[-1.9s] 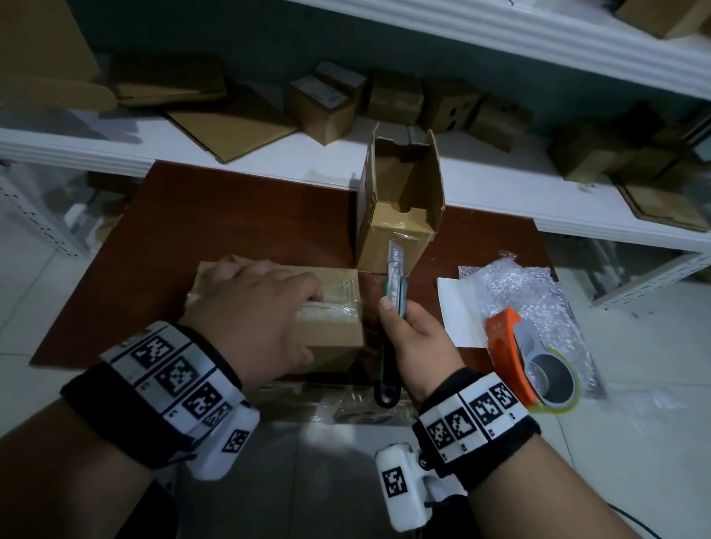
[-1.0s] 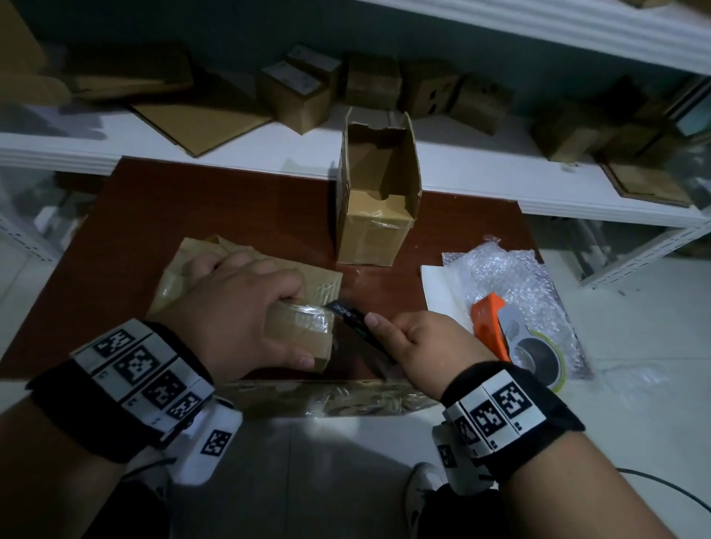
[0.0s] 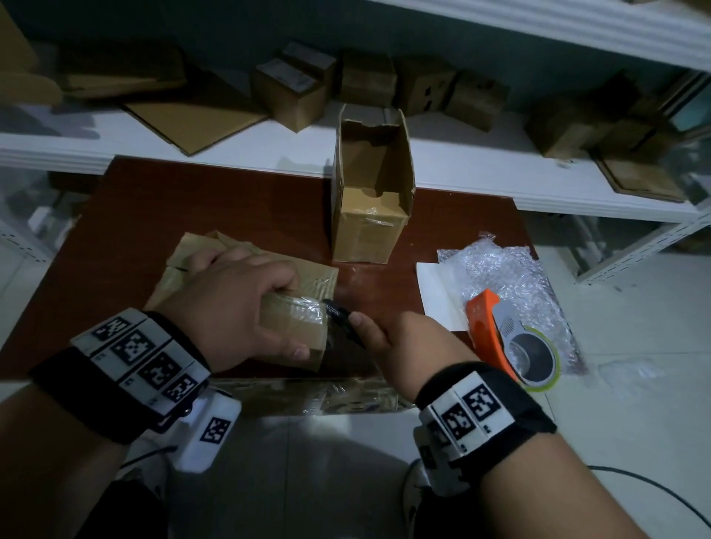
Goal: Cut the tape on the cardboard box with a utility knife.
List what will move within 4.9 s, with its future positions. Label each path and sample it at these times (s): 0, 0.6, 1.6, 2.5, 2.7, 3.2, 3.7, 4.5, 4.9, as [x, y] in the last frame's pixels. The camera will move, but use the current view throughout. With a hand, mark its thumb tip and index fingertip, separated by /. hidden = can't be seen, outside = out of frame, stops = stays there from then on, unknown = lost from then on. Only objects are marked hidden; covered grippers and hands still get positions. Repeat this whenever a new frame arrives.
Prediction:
taped cardboard box: [276, 304] [275, 303] [273, 328] [277, 342] [272, 351] [268, 355] [272, 350] [276, 352] [283, 354]
black utility knife: [347, 322] [381, 304] [349, 302] [349, 304] [356, 296] [395, 325] [393, 321] [359, 323] [385, 305]
left hand: [315, 357]/[297, 306] [314, 357]/[287, 301] [290, 308]/[312, 274] [286, 320]/[309, 284] [289, 313]/[306, 286] [271, 302]/[294, 286] [297, 286]/[305, 254] [299, 304]/[301, 281] [307, 304]/[295, 296]
right hand: [349, 310]/[384, 352] [384, 299]/[409, 339] [322, 326]/[335, 321] [320, 320]/[341, 314] [341, 300]/[351, 302] [413, 276]/[391, 331] [379, 330]/[385, 327] [350, 337]/[368, 334] [373, 311]/[383, 309]

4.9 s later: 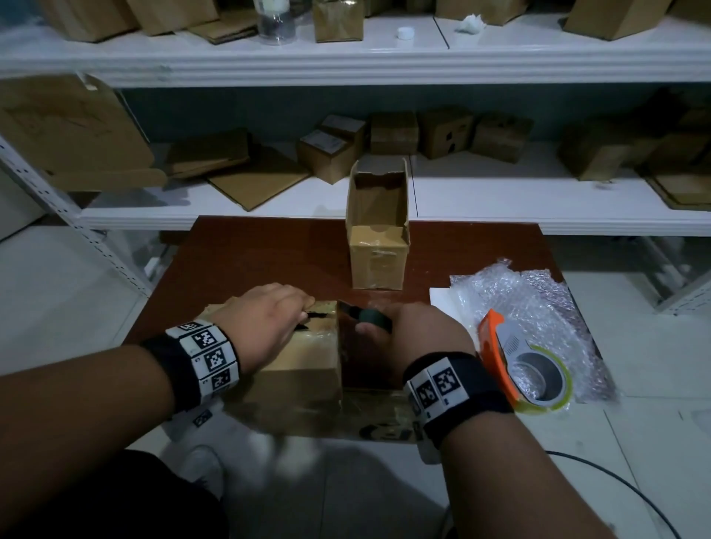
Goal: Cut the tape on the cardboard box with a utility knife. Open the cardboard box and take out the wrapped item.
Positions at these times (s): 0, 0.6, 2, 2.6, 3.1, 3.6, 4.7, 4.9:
taped cardboard box: [289, 356] [280, 324] [281, 262] stops
black utility knife: [372, 318] [366, 309] [406, 284] [421, 305] [440, 315] [426, 317] stops
left hand: [303, 314]/[303, 311] [286, 260]/[286, 269] [292, 254]/[260, 227] [419, 374]/[437, 278] [436, 378]/[444, 326] [432, 363]/[435, 336] [270, 265]/[239, 232] [272, 281]/[256, 268]
right hand: [358, 321]/[374, 322] [319, 322]/[349, 312] [395, 296]/[390, 296] [466, 264]/[400, 278] [474, 276]/[429, 301] [525, 302]/[505, 315] [351, 274]/[342, 290] [326, 283]/[331, 283]

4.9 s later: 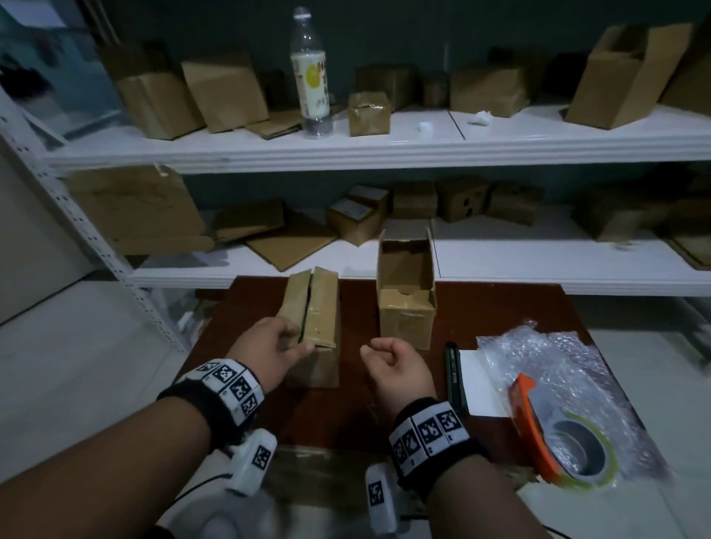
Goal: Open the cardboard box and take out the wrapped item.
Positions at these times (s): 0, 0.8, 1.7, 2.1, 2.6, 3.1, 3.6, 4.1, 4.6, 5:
taped cardboard box: [311, 326] [336, 352] [334, 355] [334, 358] [334, 357] [337, 360] [314, 345] [303, 335] [298, 333] [308, 334]
left hand: [311, 344]/[296, 331] [316, 357]/[313, 329] [305, 361]/[310, 341] [305, 361]/[314, 345] [304, 364]/[313, 348] [296, 370]/[304, 352] [272, 349]/[276, 336] [273, 351]/[287, 335] [306, 344]/[296, 313] [308, 332]/[304, 317]
right hand: [362, 346]/[366, 346] [328, 380]/[351, 344] [345, 378]/[359, 351] [341, 388]/[361, 356] [343, 380]/[361, 358] [376, 356]/[370, 374] [350, 355]/[347, 367] [325, 359]/[321, 365] stops

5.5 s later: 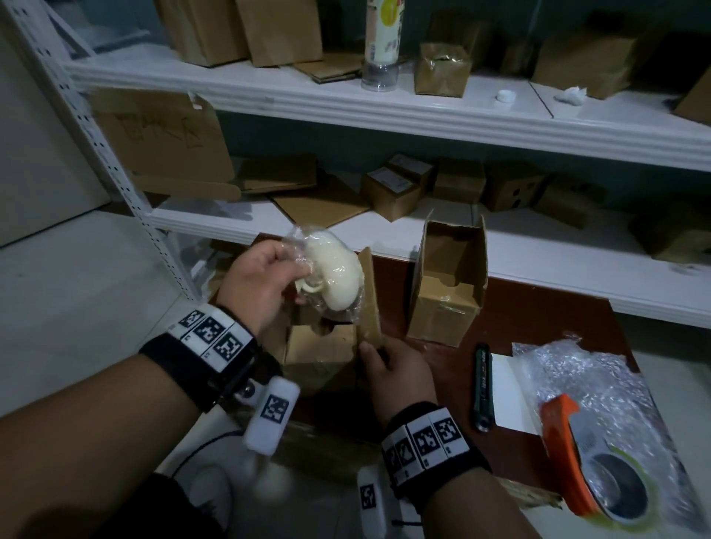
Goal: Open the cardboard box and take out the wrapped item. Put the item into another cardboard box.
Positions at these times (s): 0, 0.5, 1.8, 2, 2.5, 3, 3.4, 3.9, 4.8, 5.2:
taped cardboard box: [324, 333] [333, 335] [363, 299] [363, 299] [363, 299] [363, 299] [363, 303] [357, 297] [311, 263] [304, 247]
white plastic-wrapped item: [330, 271] [276, 314] [316, 277] [328, 305] [384, 361] [429, 366] [427, 373] [434, 373] [425, 374] [426, 375]
left hand: [310, 262]/[309, 259] [275, 330]/[264, 317] [292, 281]/[293, 287] [304, 311]/[304, 312] [373, 372]/[369, 379] [405, 363]/[406, 353] [365, 313]/[337, 272] [404, 322]/[352, 296] [329, 281]/[309, 265] [334, 252]/[299, 228]
right hand: [363, 341]/[361, 342] [369, 362]/[368, 346] [397, 336]/[402, 318] [405, 347]/[407, 331] [420, 399]/[424, 378] [464, 381]/[455, 396] [460, 392]/[450, 401] [483, 368]/[477, 392] [456, 344]/[445, 354] [467, 340]/[454, 351]

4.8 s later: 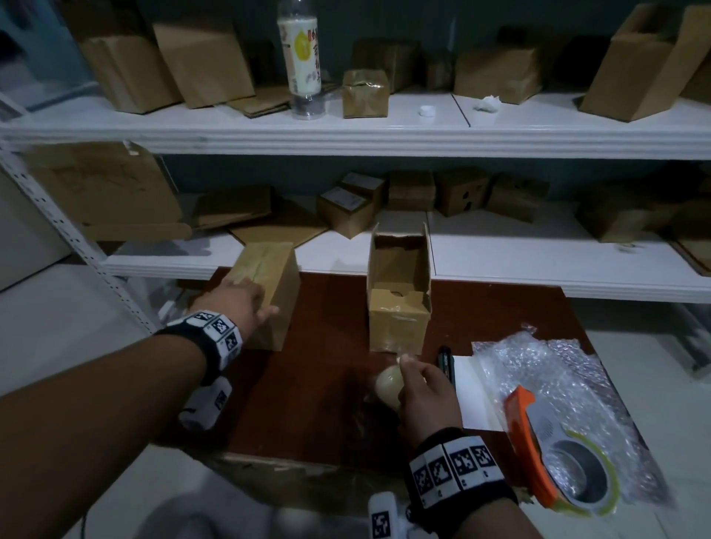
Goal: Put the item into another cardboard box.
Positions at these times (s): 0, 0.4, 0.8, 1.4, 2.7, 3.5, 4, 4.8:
taped cardboard box: [264, 291] [256, 276] [247, 273] stops
open tall cardboard box: [400, 289] [400, 289] [399, 291] [336, 328] [318, 355] [312, 358] [308, 348] [306, 352]
white plastic-wrapped item: [391, 386] [395, 383] [407, 386] [397, 411] [395, 405] [303, 323] [300, 339] hidden
left hand: [278, 307]/[259, 294] [280, 278]/[244, 259] [393, 285]/[365, 271] [275, 300]/[286, 297] [264, 372]/[275, 364] [266, 359]/[276, 354] [264, 354]/[274, 349] [260, 357]/[256, 324]
right hand: [404, 353]/[397, 365] [415, 347]/[405, 360] [434, 349]/[420, 364] [420, 361]/[414, 377] [409, 401]/[415, 398] [313, 309]/[328, 301] [309, 315]/[321, 316] [363, 317]/[375, 335]

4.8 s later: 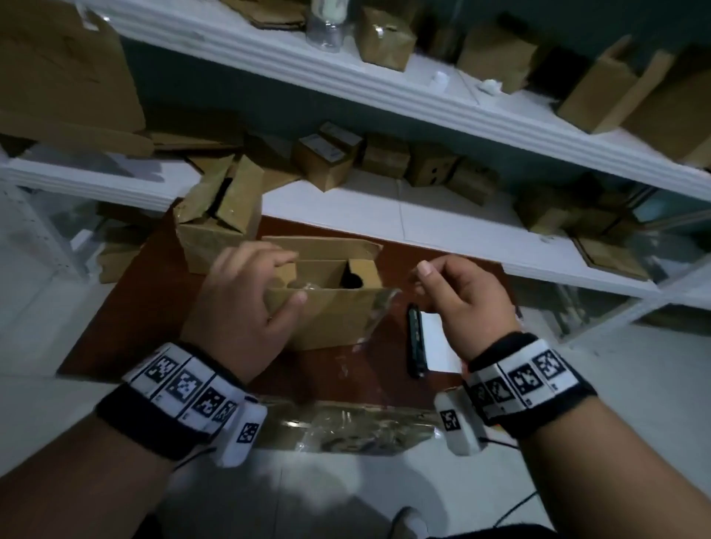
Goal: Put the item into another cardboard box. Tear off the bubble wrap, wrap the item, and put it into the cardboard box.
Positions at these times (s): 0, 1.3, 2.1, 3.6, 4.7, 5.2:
open tall cardboard box: [328, 293] [246, 254] stops
orange tape dispenser: hidden [489, 386] [498, 356] [569, 382] stops
bubble wrap sheet: hidden [525, 342] [534, 309] [497, 272] [440, 319] [442, 351]
bubble wrap sheet: [517, 327] [517, 327] [535, 270] [472, 190] [486, 332] [524, 325]
left hand: [302, 292]/[295, 260] [486, 320]/[477, 292] [487, 279]/[481, 275] [427, 282]/[421, 267] [399, 294]/[398, 288] [405, 330]/[402, 320]
right hand: [420, 262]/[417, 281] [527, 374]/[541, 380] [531, 376]/[537, 366] [563, 334]/[509, 330] [502, 336]/[487, 345] [497, 332]/[507, 312]

